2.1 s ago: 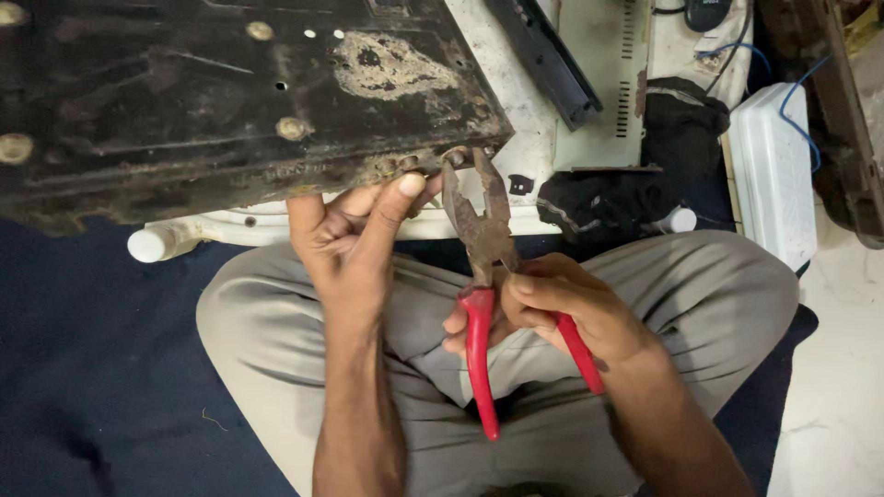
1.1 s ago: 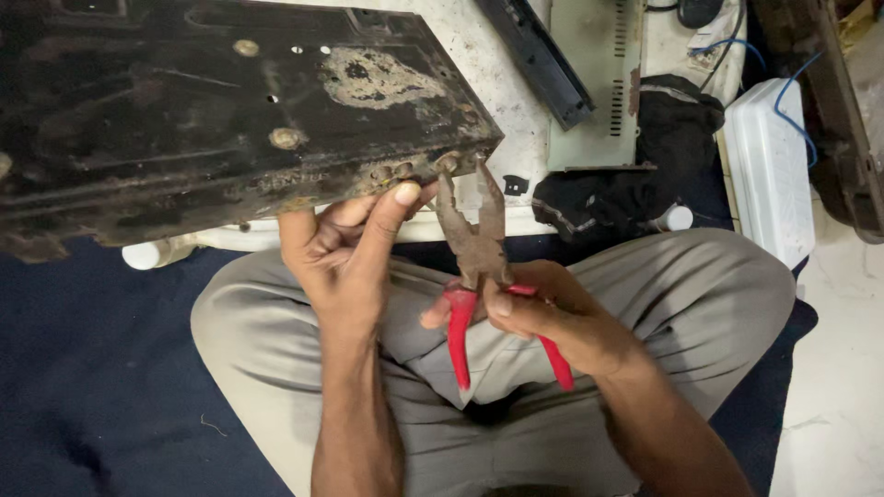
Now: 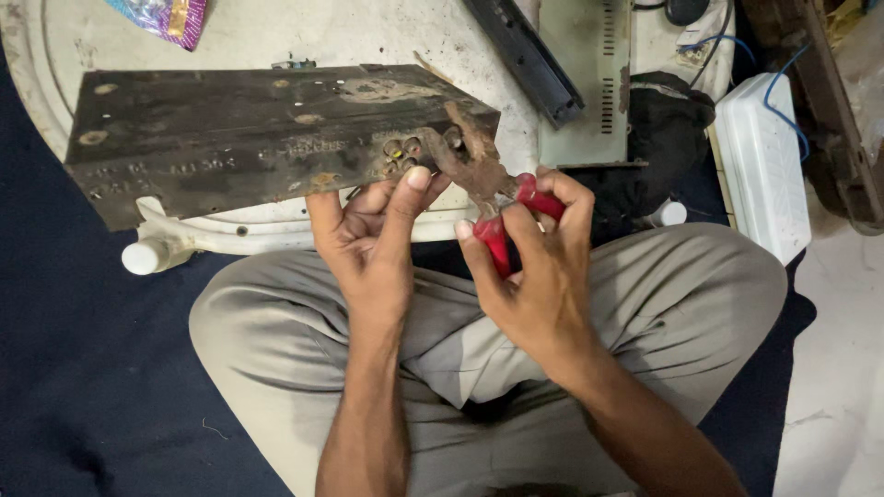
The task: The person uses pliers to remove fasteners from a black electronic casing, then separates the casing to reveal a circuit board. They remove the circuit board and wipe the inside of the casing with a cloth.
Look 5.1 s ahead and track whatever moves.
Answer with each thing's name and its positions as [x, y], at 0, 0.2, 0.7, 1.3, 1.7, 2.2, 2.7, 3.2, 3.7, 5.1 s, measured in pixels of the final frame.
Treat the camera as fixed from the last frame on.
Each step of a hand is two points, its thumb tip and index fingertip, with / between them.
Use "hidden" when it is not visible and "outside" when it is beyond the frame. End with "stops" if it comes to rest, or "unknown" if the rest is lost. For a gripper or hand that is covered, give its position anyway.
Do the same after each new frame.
black metal casing: [269, 135] [282, 137] [291, 139] [290, 141] [258, 145] [234, 111] [229, 98] [226, 108] [231, 112] [224, 125]
red-handled pliers: [495, 191] [491, 187] [492, 188] [477, 209] [477, 244] [488, 258] [490, 258] [498, 259] [497, 259] [500, 269]
left hand: [412, 183]/[359, 142] [407, 182]/[356, 142] [410, 182]/[361, 147] [408, 179]/[354, 138] [390, 181]/[338, 152] [389, 178]/[345, 143] [386, 184]/[355, 139] [391, 188]/[377, 158] [391, 188]/[372, 151] [393, 195]/[382, 176]
right hand: [461, 233]/[498, 222] [459, 228]/[495, 210] [456, 222]/[496, 205] [454, 250]/[479, 244] [474, 259]/[433, 265] [528, 235]/[553, 311] [531, 231]/[565, 310] [533, 221]/[570, 303] [527, 223]/[567, 308] [536, 224]/[571, 311]

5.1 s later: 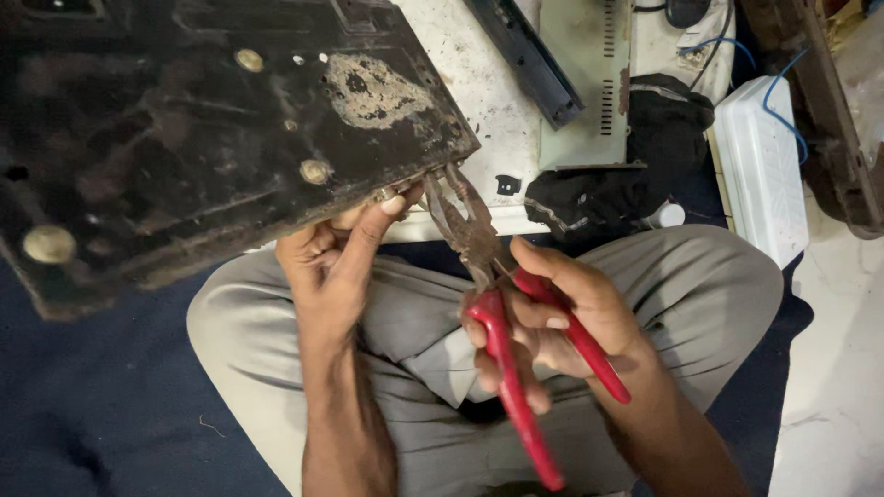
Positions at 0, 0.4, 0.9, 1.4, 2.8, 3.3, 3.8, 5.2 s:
black metal casing: [221, 131] [222, 137] [216, 124] [226, 123] [368, 103] [403, 87] [396, 103] [392, 106]
red-handled pliers: [497, 279] [493, 280] [483, 260] [513, 239] [496, 173] [501, 174] [510, 171] [472, 174]
wired circuit board assembly: hidden hidden hidden hidden [330, 145] [396, 84] [411, 99] [415, 118]
left hand: [390, 203]/[379, 184] [393, 205]/[382, 173] [369, 190]/[312, 138] [354, 175]/[297, 123] [451, 183]/[409, 129] [460, 171]/[443, 146] [464, 189]/[461, 145] [414, 181]/[391, 148]
right hand: [534, 235]/[568, 323] [524, 242]/[558, 324] [469, 296]/[446, 287] [482, 276]/[496, 263] [467, 206]/[506, 207] [473, 201]/[510, 213] [481, 199]/[501, 203] [460, 212]/[483, 213]

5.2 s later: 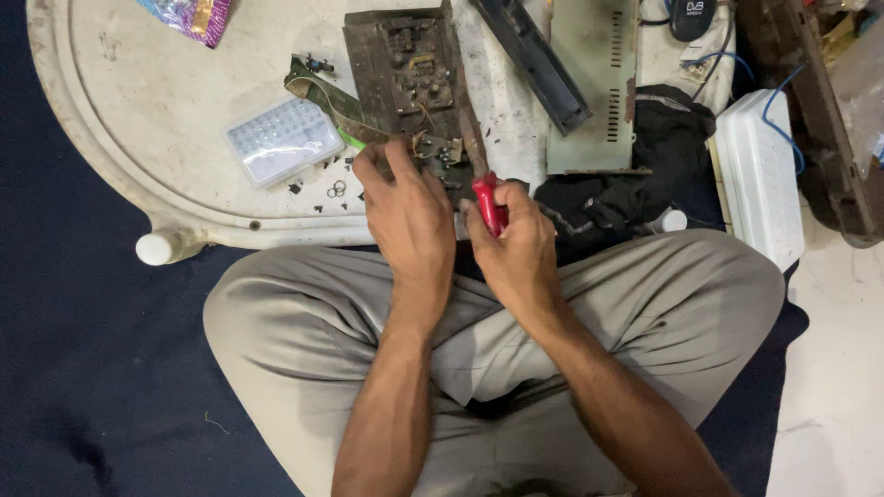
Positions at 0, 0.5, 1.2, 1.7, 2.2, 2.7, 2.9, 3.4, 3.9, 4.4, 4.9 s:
black metal casing: [407, 97] [407, 97] [407, 97] [407, 97] [407, 97] [407, 97] [407, 97] [407, 97] [407, 97] [416, 93] [429, 79]
red-handled pliers: [479, 168] [485, 166] [521, 163] [522, 164] [528, 155] [516, 161] [498, 156] [504, 117] [487, 133] [498, 138] hidden
wired circuit board assembly: [425, 113] [429, 122] [437, 135] [437, 132] [435, 128] [433, 128] [432, 132] [439, 128] [438, 120] [439, 123] [447, 101]
left hand: [422, 175]/[402, 141] [420, 168]/[383, 132] [430, 181]/[390, 167] [415, 188]/[394, 174] [405, 184]/[393, 170] [415, 178]/[400, 175] [410, 175]/[396, 166] [392, 119]/[399, 87] [413, 114]/[406, 112] [415, 120]/[396, 105] [428, 154]/[402, 125]
right hand: [468, 205]/[489, 206] [470, 199]/[486, 206] [479, 194]/[497, 195] [485, 185]/[502, 188] [487, 178]/[502, 179] [479, 186]/[491, 169] [479, 176]/[484, 178] [492, 142]/[517, 150] [478, 158]/[502, 119] [495, 166]/[513, 122] [453, 145]/[473, 116]

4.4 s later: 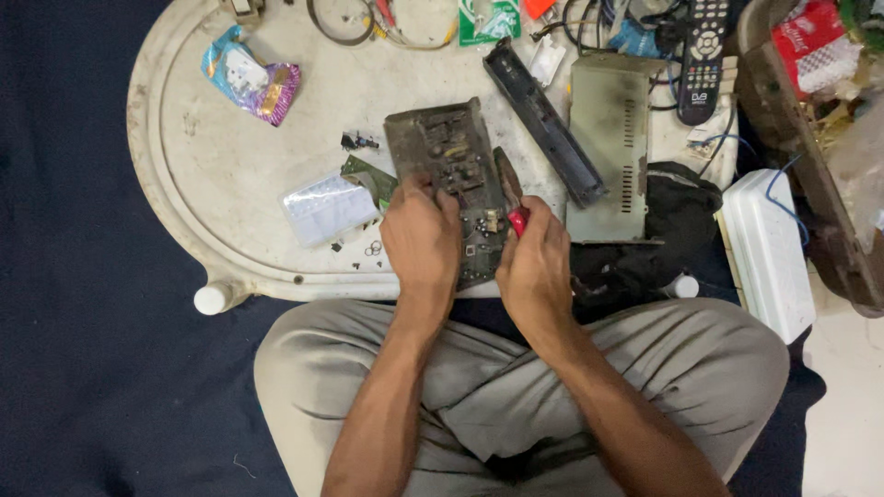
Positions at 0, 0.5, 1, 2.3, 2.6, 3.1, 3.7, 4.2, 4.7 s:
black metal casing: [449, 179] [464, 180] [480, 175] [484, 179] [479, 177] [474, 184] [458, 188] [460, 197] [463, 197]
red-handled pliers: [515, 207] hidden hidden [563, 290] stops
wired circuit board assembly: [463, 193] [473, 180] [487, 176] [493, 171] [488, 169] [485, 176] [475, 182] [476, 200] [481, 201]
left hand: [442, 191]/[426, 178] [454, 222]/[432, 197] [451, 222]/[444, 189] [468, 221]/[456, 215] [467, 220]/[451, 210] [458, 219]/[453, 210] [448, 214]/[445, 205] [457, 221]/[445, 208] [463, 213]/[460, 180]
right hand: [512, 232]/[529, 195] [477, 218]/[495, 195] [474, 222]/[491, 201] [481, 225]/[488, 211] [480, 227]/[485, 214] [481, 223]/[485, 214] [477, 223]/[502, 191] [503, 187]/[521, 144] [522, 184]/[530, 156]

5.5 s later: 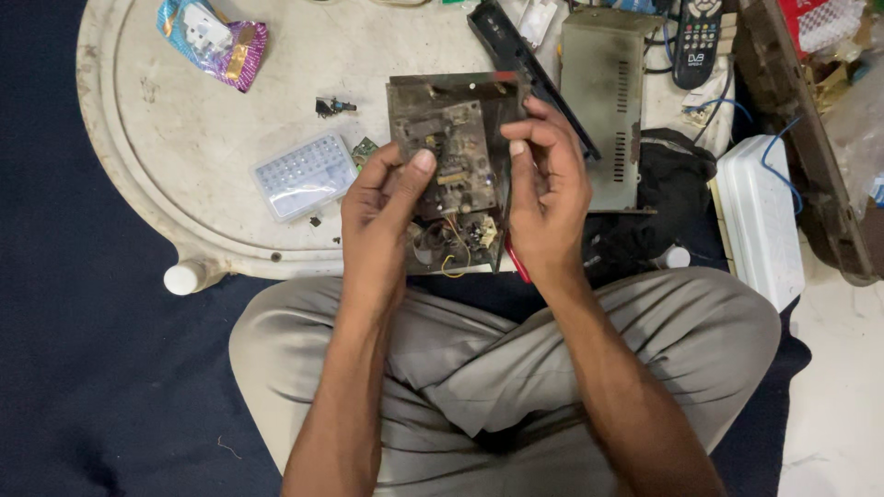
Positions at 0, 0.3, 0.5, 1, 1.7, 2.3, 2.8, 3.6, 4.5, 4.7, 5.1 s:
black metal casing: [456, 152] [424, 133] stops
wired circuit board assembly: [449, 168] [410, 168] [394, 164] [402, 134] [400, 138] [397, 142] [411, 139] [430, 150] [413, 163] [415, 167] [419, 185]
left hand: [422, 164]/[432, 152] [366, 152]/[384, 143] [347, 149]/[375, 133] [340, 147]/[356, 128] [355, 165]/[324, 112] [339, 169]/[336, 117] [362, 170]/[364, 119] [408, 194]/[386, 146] [449, 237]/[350, 171] [436, 227]/[343, 162] [404, 239]/[348, 166]
right hand: [517, 145]/[508, 127] [488, 161]/[484, 134] [441, 209]/[438, 180] [471, 191]/[469, 166] [514, 176]/[505, 137] [504, 189]/[496, 151] [538, 186]/[524, 156] [519, 180]/[507, 92] [534, 183]/[495, 105] [530, 190]/[489, 112] [520, 225]/[491, 141]

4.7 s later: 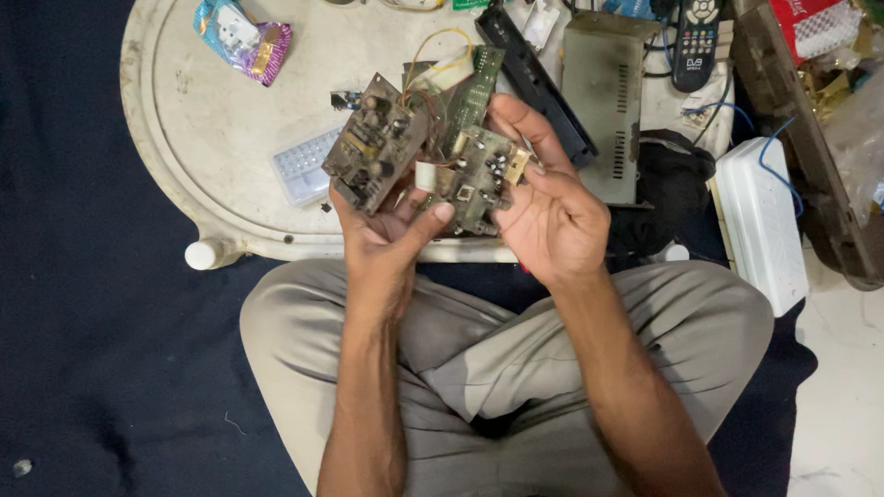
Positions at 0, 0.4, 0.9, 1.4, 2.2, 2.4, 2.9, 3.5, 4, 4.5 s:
wired circuit board assembly: [431, 152] [434, 167] [433, 177] [440, 189] [448, 204] [451, 211] [449, 225] [467, 221] [472, 174] [479, 152]
left hand: [447, 211]/[364, 147] [418, 218]/[368, 152] [414, 224]/[370, 149] [402, 223]/[398, 172] [403, 212]/[443, 180] [403, 220]/[443, 184] [399, 230]/[430, 187] [377, 213]/[438, 225] [426, 224]/[433, 218] [436, 225]/[426, 211]
right hand: [537, 173]/[501, 102] [527, 204]/[501, 127] [514, 211]/[497, 159] [503, 213]/[491, 159] [483, 216]/[482, 164] [487, 224]/[489, 171] [483, 252]/[492, 203] [509, 225]/[528, 174] [546, 160]/[533, 147] [562, 130]/[524, 130]

